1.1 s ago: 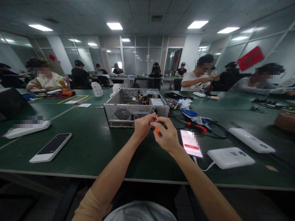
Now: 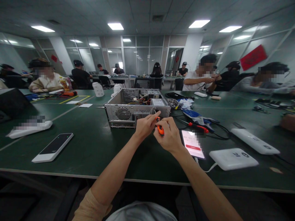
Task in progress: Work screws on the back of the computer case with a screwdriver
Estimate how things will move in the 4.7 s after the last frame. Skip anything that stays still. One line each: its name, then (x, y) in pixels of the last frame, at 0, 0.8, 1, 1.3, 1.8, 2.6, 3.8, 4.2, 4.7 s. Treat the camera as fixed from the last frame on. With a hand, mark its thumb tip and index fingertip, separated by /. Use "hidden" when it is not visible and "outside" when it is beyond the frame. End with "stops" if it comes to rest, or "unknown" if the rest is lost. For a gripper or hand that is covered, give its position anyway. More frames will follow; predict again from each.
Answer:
left hand: (155, 119)/(159, 112) (156, 121)/(160, 113) (156, 121)/(162, 115) (158, 119)/(161, 118) (157, 120)/(161, 115) (156, 119)/(159, 115) (155, 118)/(160, 113) stops
right hand: (157, 127)/(156, 126) (158, 126)/(159, 124) (158, 127)/(158, 125) (159, 125)/(161, 122) (159, 127)/(159, 127) (158, 129)/(153, 124) (157, 127)/(160, 121) (160, 129)/(155, 124) (161, 127)/(159, 122)

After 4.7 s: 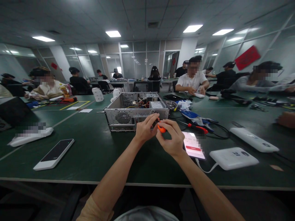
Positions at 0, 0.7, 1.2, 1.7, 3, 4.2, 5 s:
orange and black screwdriver: (160, 126) (157, 126) (156, 127) (155, 126) (154, 128) (157, 129) (157, 126)
left hand: (157, 122)/(159, 115) (154, 121)/(157, 117) (154, 121)/(157, 116) (155, 122)/(157, 114) (154, 122)/(156, 117) (155, 122)/(155, 120) (154, 121)/(156, 117)
right hand: (161, 129)/(158, 124) (157, 130)/(157, 123) (154, 132)/(152, 124) (155, 131)/(152, 125) (155, 133)/(149, 130) (153, 131)/(153, 127) (157, 132)/(156, 127)

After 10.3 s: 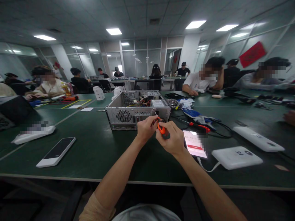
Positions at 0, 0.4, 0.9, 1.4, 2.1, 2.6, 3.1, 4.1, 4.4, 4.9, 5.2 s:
right hand: (159, 130)/(158, 125) (160, 131)/(156, 126) (163, 131)/(156, 129) (163, 129)/(153, 127) (155, 130)/(155, 124) (158, 132)/(150, 127) (158, 131)/(153, 127) (156, 129)/(160, 131) (154, 128)/(161, 132) (153, 130)/(161, 135) (154, 129)/(161, 138)

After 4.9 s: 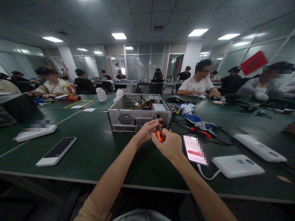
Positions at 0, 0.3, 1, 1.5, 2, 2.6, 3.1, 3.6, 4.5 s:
orange and black screwdriver: (159, 132) (161, 132) (161, 132) (160, 132) (158, 129) (151, 140) (148, 143) (151, 134) (179, 132)
left hand: (159, 122)/(161, 119) (156, 119)/(159, 116) (144, 113)/(158, 115) (148, 115)/(159, 116) (157, 119)/(158, 117) (147, 117)/(149, 121) (138, 115)/(141, 122) (145, 115)/(146, 122) (182, 124)/(175, 132)
right hand: (154, 133)/(161, 139) (155, 133)/(162, 143) (159, 130)/(159, 139) (159, 133)/(157, 142) (154, 134)/(154, 134) (148, 143)/(150, 142) (146, 148)/(149, 146) (152, 139)/(150, 135) (177, 131)/(178, 131)

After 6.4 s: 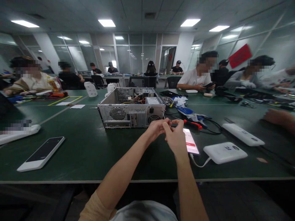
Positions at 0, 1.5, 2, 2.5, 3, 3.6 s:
orange and black screwdriver: (171, 125) (165, 130) (168, 128) (172, 129) (174, 130) (169, 125)

